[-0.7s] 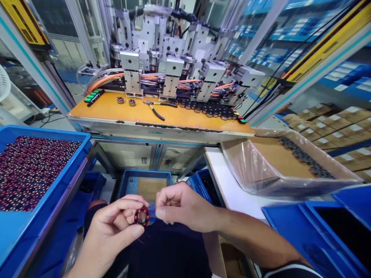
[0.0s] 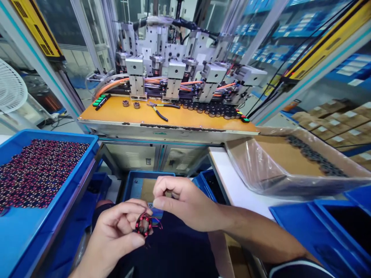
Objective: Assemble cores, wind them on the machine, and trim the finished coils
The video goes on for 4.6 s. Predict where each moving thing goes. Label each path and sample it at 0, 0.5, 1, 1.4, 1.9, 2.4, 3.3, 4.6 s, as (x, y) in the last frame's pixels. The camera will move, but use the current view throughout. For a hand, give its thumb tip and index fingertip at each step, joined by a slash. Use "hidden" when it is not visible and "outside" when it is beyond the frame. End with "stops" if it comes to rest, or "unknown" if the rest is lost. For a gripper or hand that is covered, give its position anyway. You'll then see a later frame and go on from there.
red-wound stator coil: (144, 225) (149, 224) (143, 227) (141, 234) (145, 235) (147, 224) (150, 218) (143, 222)
left hand: (146, 236)/(143, 212) (149, 234)/(147, 216) (148, 245)/(144, 219) (143, 258)/(142, 223) (140, 259)/(151, 224) (155, 239)/(151, 216) (137, 260)/(131, 239) (146, 237)/(146, 222)
right hand: (151, 203)/(160, 208) (152, 218)/(155, 221) (148, 223)/(157, 229) (153, 236)/(158, 243) (153, 245)/(153, 229) (157, 222)/(156, 223) (163, 211)/(159, 220) (147, 227)/(154, 230)

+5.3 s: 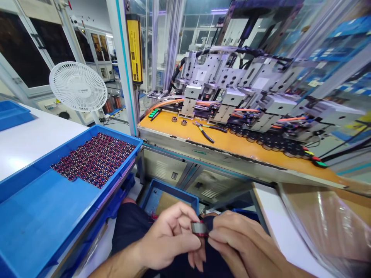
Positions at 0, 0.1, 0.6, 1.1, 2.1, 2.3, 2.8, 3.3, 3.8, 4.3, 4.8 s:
red-wound stator coil: (199, 229) (198, 221) (205, 232) (199, 219) (206, 211) (200, 215) (204, 215) (198, 215) (203, 219) (182, 205) (165, 193)
left hand: (202, 245)/(198, 228) (203, 253)/(192, 227) (199, 235)/(202, 235) (193, 223)/(186, 213) (182, 206)/(181, 197) (199, 228)/(201, 209) (197, 222)/(205, 212) (196, 220)/(201, 214) (197, 226)/(205, 221) unknown
right hand: (218, 236)/(213, 242) (219, 230)/(212, 233) (225, 234)/(216, 238) (214, 215)/(216, 225) (207, 214)/(210, 208) (210, 225)/(205, 215) (213, 227)/(211, 222) (223, 221)/(228, 232) (221, 231)/(212, 222) unknown

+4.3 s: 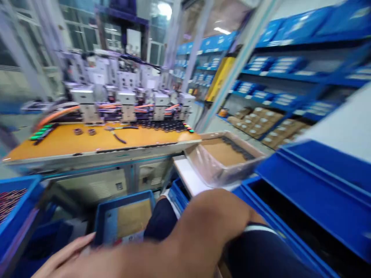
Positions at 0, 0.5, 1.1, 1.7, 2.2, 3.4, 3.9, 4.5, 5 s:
red-wound stator coil: (81, 250) (57, 251) (46, 263) (68, 253) (78, 255) (83, 252) (82, 255) (82, 253) (63, 261)
green and black cutting pliers: (118, 134) (118, 134) (127, 141) (117, 256) (107, 259) (121, 264) (116, 267) (120, 262) (122, 135)

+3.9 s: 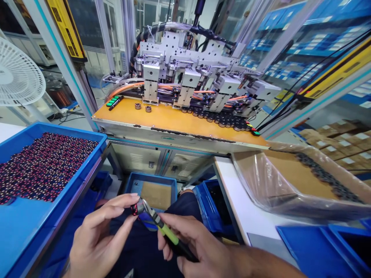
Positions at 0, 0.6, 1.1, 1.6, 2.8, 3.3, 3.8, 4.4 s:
red-wound stator coil: (137, 207) (137, 205) (120, 203) outside hidden hidden hidden hidden
copper-wound stator coil: (138, 106) (138, 106) (138, 106) (138, 106) (138, 106) (136, 103) (131, 139) (134, 203)
green and black cutting pliers: (166, 231) (165, 228) (175, 116) (172, 119) (171, 112) (171, 111) (176, 110) (179, 117)
left hand: (128, 221)/(121, 211) (128, 218)/(124, 209) (115, 209)/(114, 198) (8, 238)/(5, 233) (40, 170)/(27, 158) (139, 96)/(135, 93) (137, 141)/(124, 123) (137, 208)/(117, 178)
right hand: (168, 274)/(150, 243) (168, 262)/(154, 245) (178, 129)/(174, 112) (173, 117)/(176, 113) (170, 112)/(174, 114) (172, 110)/(176, 111) (177, 107)/(177, 110) (173, 234)/(174, 243)

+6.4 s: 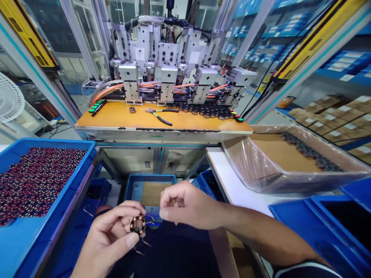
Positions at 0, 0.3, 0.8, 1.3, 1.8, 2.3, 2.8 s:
copper-wound stator coil: (137, 225) (150, 240) (138, 228) (136, 237) (134, 239) (136, 245) (140, 238)
left hand: (138, 230)/(138, 215) (148, 245)/(149, 216) (139, 235)/(136, 217) (133, 246)/(133, 222) (135, 255)/(137, 225) (128, 266)/(142, 235) (137, 254)/(144, 227)
right hand: (150, 223)/(161, 217) (138, 239)/(141, 227) (134, 217)/(149, 215) (141, 226)/(143, 233) (143, 233)/(144, 243) (153, 246)/(148, 230) (149, 241)/(149, 235)

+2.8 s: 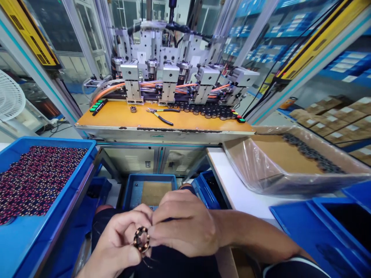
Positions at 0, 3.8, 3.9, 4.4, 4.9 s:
copper-wound stator coil: (142, 239) (138, 223) (127, 227) (131, 216) (135, 214)
left hand: (140, 255)/(146, 228) (127, 262)/(135, 223) (129, 256)/(126, 235) (128, 223)/(123, 219) (131, 223)/(123, 218)

